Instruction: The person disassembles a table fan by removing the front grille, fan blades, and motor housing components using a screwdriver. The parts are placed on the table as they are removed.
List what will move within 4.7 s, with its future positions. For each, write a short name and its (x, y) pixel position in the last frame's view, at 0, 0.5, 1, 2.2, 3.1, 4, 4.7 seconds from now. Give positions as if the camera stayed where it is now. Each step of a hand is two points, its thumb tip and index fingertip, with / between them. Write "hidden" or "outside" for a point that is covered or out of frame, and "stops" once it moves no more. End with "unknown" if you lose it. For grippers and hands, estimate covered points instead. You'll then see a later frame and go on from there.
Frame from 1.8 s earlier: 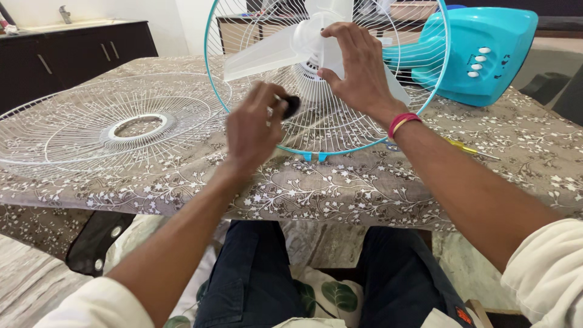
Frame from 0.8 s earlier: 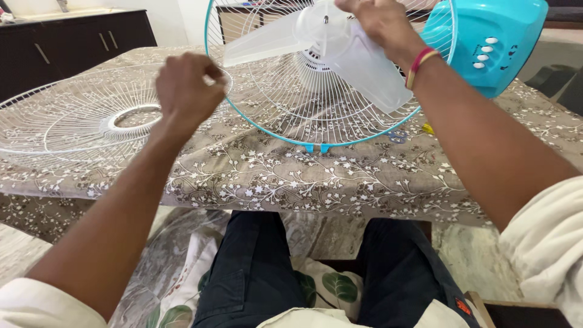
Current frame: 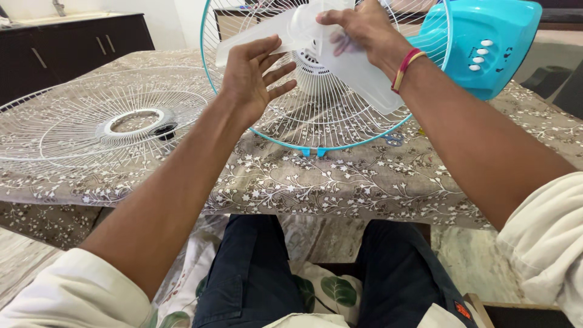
white three-blade fan propeller: (314, 29) (315, 21) (266, 35) (126, 111) (121, 115) stops
white plastic lock nut: hidden hidden hidden (312, 40) (320, 40) (327, 34) (328, 37)
blue-rimmed rear wire grille: (322, 60) (322, 60) (322, 60) (322, 60) (322, 60) (328, 46) (328, 50)
left hand: (272, 38)/(284, 42) (277, 28)/(239, 2) (243, 42)/(243, 25) (114, 129)/(110, 122) (250, 108)/(250, 106) (260, 108)/(252, 96) (263, 115)/(254, 104)
right hand: (321, 18)/(334, 25) outside/(326, 3) unknown

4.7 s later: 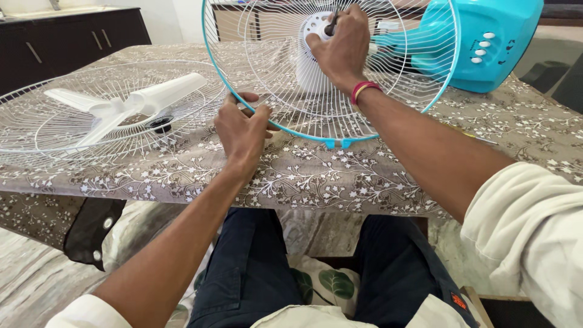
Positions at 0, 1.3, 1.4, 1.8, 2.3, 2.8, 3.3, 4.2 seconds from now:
right hand: (314, 36)/(331, 30) (343, 43)/(326, 20) (343, 42)/(330, 18) (312, 50)/(336, 29) (327, 51)/(322, 26) (332, 51)/(339, 25) (335, 44)/(332, 16) (327, 38)/(328, 21)

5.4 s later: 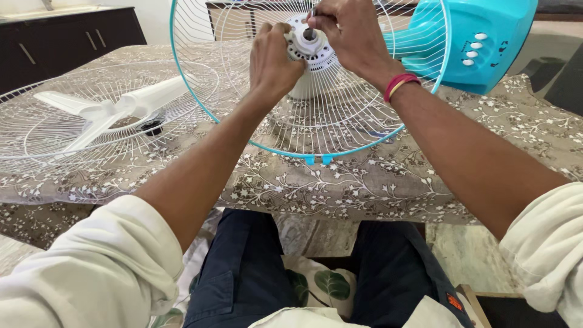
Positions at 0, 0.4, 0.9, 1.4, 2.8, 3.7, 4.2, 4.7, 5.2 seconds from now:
left hand: (301, 64)/(288, 31) (303, 68)/(289, 46) (304, 66)/(292, 30) (305, 69)/(296, 52) (305, 69)/(293, 44) (301, 67)/(303, 24) (306, 69)/(292, 33) (304, 69)/(298, 18) (296, 68)/(305, 2)

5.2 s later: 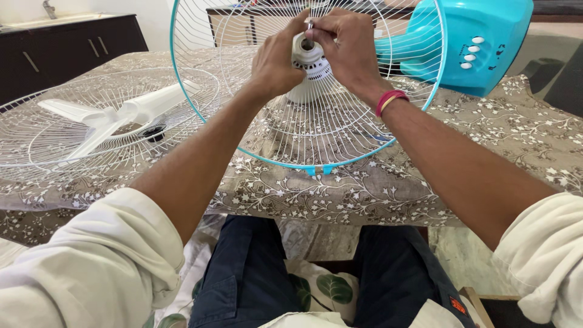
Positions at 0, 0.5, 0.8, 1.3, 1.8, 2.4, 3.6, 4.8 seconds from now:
left hand: (295, 74)/(303, 8) (301, 76)/(300, 25) (301, 75)/(295, 41) (298, 74)/(302, 17) (300, 73)/(301, 10) (304, 73)/(301, 17) (305, 77)/(297, 29) (304, 77)/(290, 49)
right hand: (307, 33)/(310, 25) (308, 33)/(309, 24) (308, 33)/(309, 24) (307, 32)/(308, 24) (308, 31)/(309, 21) (311, 21)/(306, 16) stops

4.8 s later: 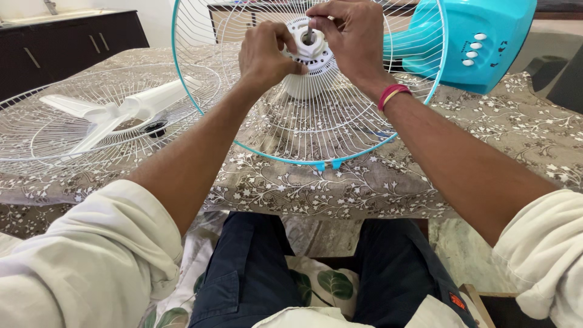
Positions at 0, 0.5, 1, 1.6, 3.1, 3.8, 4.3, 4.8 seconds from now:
left hand: (305, 73)/(291, 46) (305, 71)/(296, 20) (307, 72)/(302, 23) (305, 73)/(299, 22) (309, 72)/(308, 11) (305, 74)/(298, 19) (306, 73)/(300, 17) (307, 73)/(305, 24)

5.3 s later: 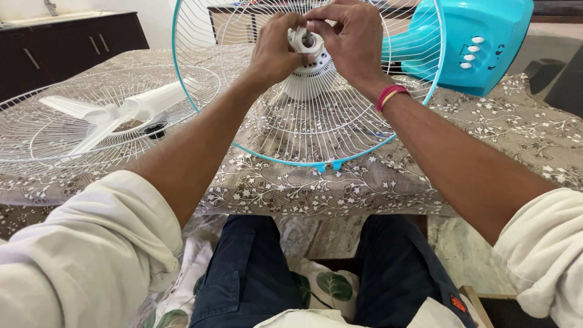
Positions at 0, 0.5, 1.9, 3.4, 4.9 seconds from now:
white plastic lock nut: (307, 41) (305, 34) (302, 30) hidden hidden
left hand: (313, 62)/(303, 29) (310, 55)/(300, 21) (295, 24)/(291, 17) (136, 123)/(128, 114) (163, 31)/(181, 49)
right hand: (311, 21)/(307, 15) (312, 24)/(313, 18) (306, 54)/(314, 38) (300, 54)/(303, 45) (304, 53)/(321, 10)

